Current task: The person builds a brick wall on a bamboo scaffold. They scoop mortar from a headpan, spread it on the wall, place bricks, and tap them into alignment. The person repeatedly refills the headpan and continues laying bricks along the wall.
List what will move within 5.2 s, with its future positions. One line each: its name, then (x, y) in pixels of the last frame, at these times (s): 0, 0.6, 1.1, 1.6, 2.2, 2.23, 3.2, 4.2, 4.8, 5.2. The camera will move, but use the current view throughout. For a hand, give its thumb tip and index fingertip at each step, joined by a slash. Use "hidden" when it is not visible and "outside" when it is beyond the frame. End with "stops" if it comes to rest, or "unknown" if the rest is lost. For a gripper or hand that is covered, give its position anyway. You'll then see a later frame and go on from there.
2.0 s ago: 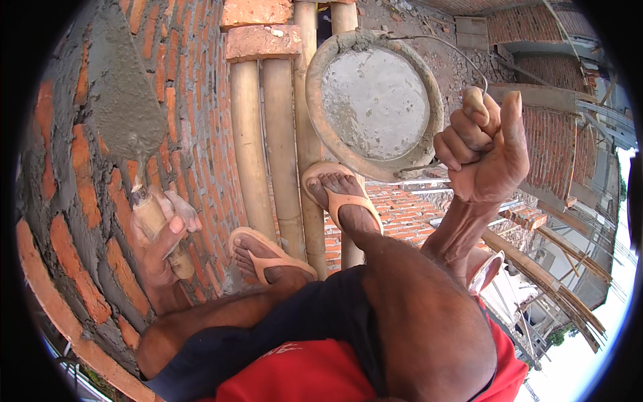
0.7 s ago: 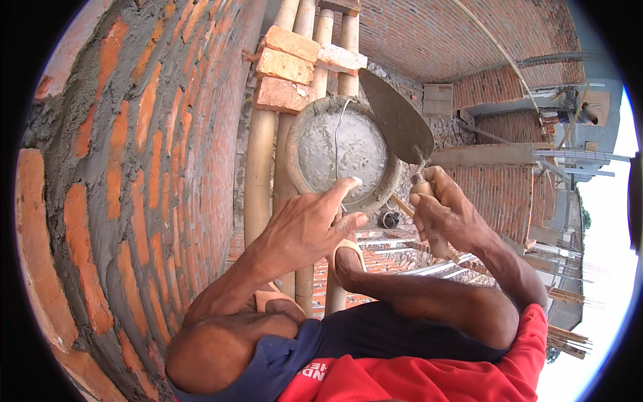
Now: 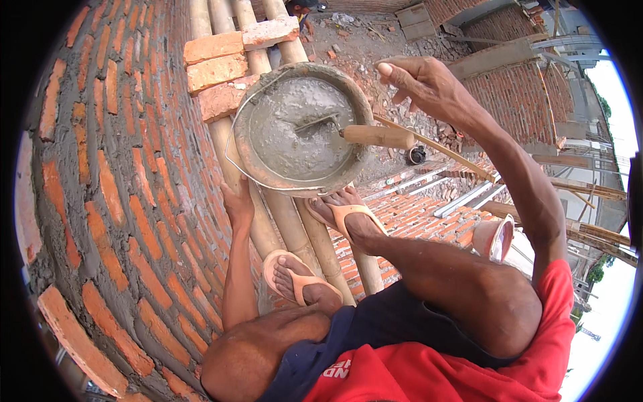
left hand: (244, 175)/(228, 174) (235, 176)/(219, 171) (222, 184)/(212, 176) (216, 203)/(202, 196) (212, 205)/(195, 195) (213, 203)/(196, 193) (239, 191)/(217, 183) (238, 184)/(212, 177) (249, 185)/(218, 176) (248, 191)/(218, 177)
right hand: (382, 67)/(386, 79) (368, 265)/(356, 251) (383, 124)/(391, 106) (384, 235)/(383, 230) (373, 276)/(375, 272) (372, 276)/(374, 272) (385, 265)/(384, 265) (378, 255)/(372, 263) (414, 165)/(413, 152) (364, 119)/(370, 107)

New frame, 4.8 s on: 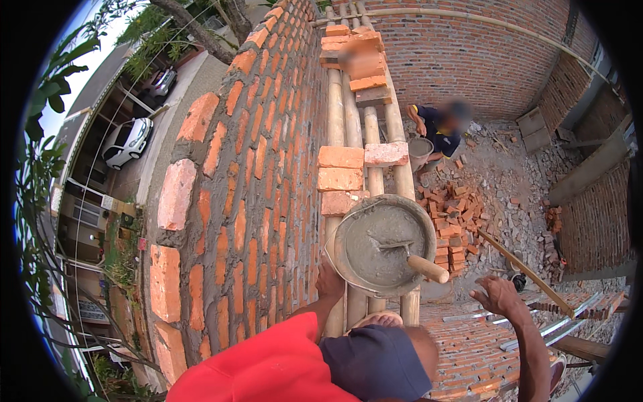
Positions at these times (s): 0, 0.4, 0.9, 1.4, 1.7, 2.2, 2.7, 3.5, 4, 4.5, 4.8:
reddish mortar bucket with wire handle: (419, 152) (419, 152) (419, 152) (440, 222) (455, 239) (448, 263) (445, 267) outside outside stops
left hand: (342, 271)/(322, 254) (340, 274)/(321, 255) (330, 285)/(320, 268) (331, 289)/(318, 272) (333, 283)/(316, 265) (312, 271)/(312, 263) (319, 261)/(311, 244) (395, 232)/(402, 212) (403, 230)/(412, 208) (404, 230)/(413, 208) (338, 252)/(332, 226)
right hand: (473, 295)/(479, 282) (453, 244)/(462, 233) (444, 236)/(454, 228) (437, 215)/(445, 225) (428, 212)/(413, 221) (412, 236)/(418, 241) (445, 262)/(437, 266) outside outside outside outside

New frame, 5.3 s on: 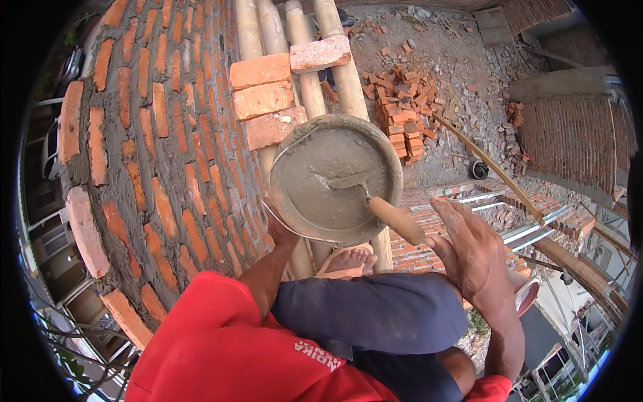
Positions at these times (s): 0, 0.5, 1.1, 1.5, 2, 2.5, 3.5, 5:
steel trowel with wooden handle: (364, 189) (367, 171) (358, 165) (367, 145) (372, 154) (376, 181) (367, 183) (361, 216)
left hand: (300, 213)/(273, 197) (298, 202)/(272, 192) (303, 195)/(276, 185) (297, 196)/(273, 187) (288, 198)/(269, 189) (289, 196)/(269, 190) (292, 198)/(272, 192) (255, 213)/(284, 204)
right hand: (435, 240)/(441, 204) (401, 196)/(390, 168) (392, 172)/(394, 165) (403, 160)/(399, 144) (404, 179)/(403, 155) (398, 209)/(399, 194) (420, 221)/(403, 193) (377, 234)/(392, 238)

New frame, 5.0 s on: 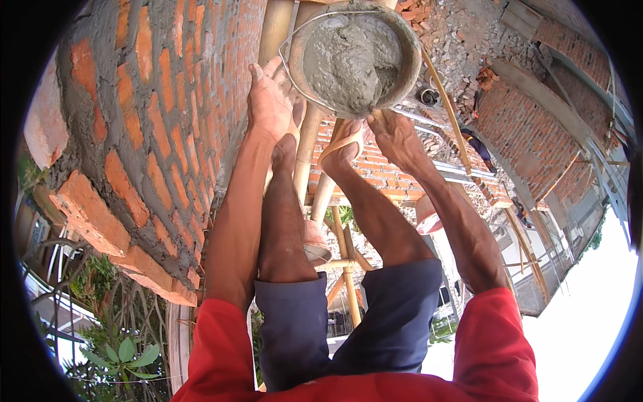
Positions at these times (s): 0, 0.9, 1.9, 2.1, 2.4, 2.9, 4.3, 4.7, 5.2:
steel trowel with wooden handle: (364, 95) (395, 109) (262, 210) (206, 268) (163, 293) (158, 295) (190, 301) (179, 288) (195, 297)
left hand: (254, 60)/(276, 59) (214, 163)/(232, 150) (216, 289)/(212, 269) (208, 302)/(209, 280) (204, 306)/(198, 282) (195, 314)/(183, 293) (201, 279)/(181, 282) (193, 287)/(174, 295) (211, 313)/(195, 304)
right hand: (371, 116)/(378, 124) (407, 146)/(416, 155) (333, 268)/(359, 232) (235, 306)/(237, 277) (171, 312)/(159, 288) (164, 298)/(147, 303) (184, 308)/(205, 307) (174, 304)/(204, 300) (209, 328)/(220, 303)

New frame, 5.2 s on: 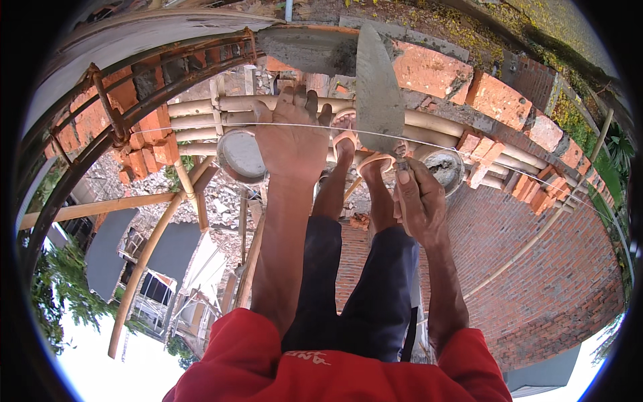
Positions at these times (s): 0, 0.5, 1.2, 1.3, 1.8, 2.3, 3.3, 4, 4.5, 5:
steel trowel with wooden handle: (387, 126) (341, 117) (344, 94) (355, 92) (446, 130) (439, 203) (411, 174) (420, 181) (431, 194) (477, 176)
mortar bucket with wire handle: (441, 172) (441, 172) (441, 172) (441, 172) (441, 172) (441, 172) (439, 179) (444, 162) (451, 162) (451, 162)
left hand: (255, 96)/(298, 78) (228, 77)/(265, 75) (222, 127)/(248, 108) (235, 136)/(262, 121) (302, 142)/(328, 134) (403, 132)/(395, 129) (441, 158)/(436, 152) (462, 131)/(458, 122) (466, 133)/(460, 123) (357, 94)/(338, 84)
right hand: (406, 171)/(395, 163) (353, 165)/(365, 143) (353, 130)/(363, 114) (362, 123)/(372, 109) (425, 166)/(433, 160) (429, 214)/(432, 214) (411, 179)/(401, 183) (415, 196)/(408, 195) (428, 210)/(424, 210) (485, 198)/(487, 202)

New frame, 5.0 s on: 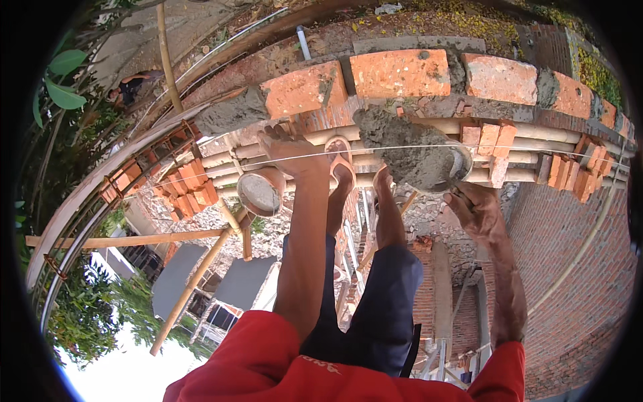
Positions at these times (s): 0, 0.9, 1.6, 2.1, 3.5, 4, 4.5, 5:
steel trowel with wooden handle: (432, 171) (389, 68) (438, 98) (451, 99) (306, 118) (376, 163) (447, 180) (417, 177)
left hand: (280, 131)/(277, 125) (273, 130)/(301, 108) (278, 123)/(296, 96) (265, 130)/(286, 117) (276, 234)/(295, 214) (281, 214)/(303, 200) (428, 131)/(421, 123) (424, 132)/(412, 123)
right hand: (448, 196)/(457, 200) (432, 111)/(433, 92) (473, 114)/(464, 96) (480, 117)/(470, 100) (295, 140)/(303, 135) (377, 185)/(387, 180) (435, 191)/(435, 194) (414, 185)/(408, 192)

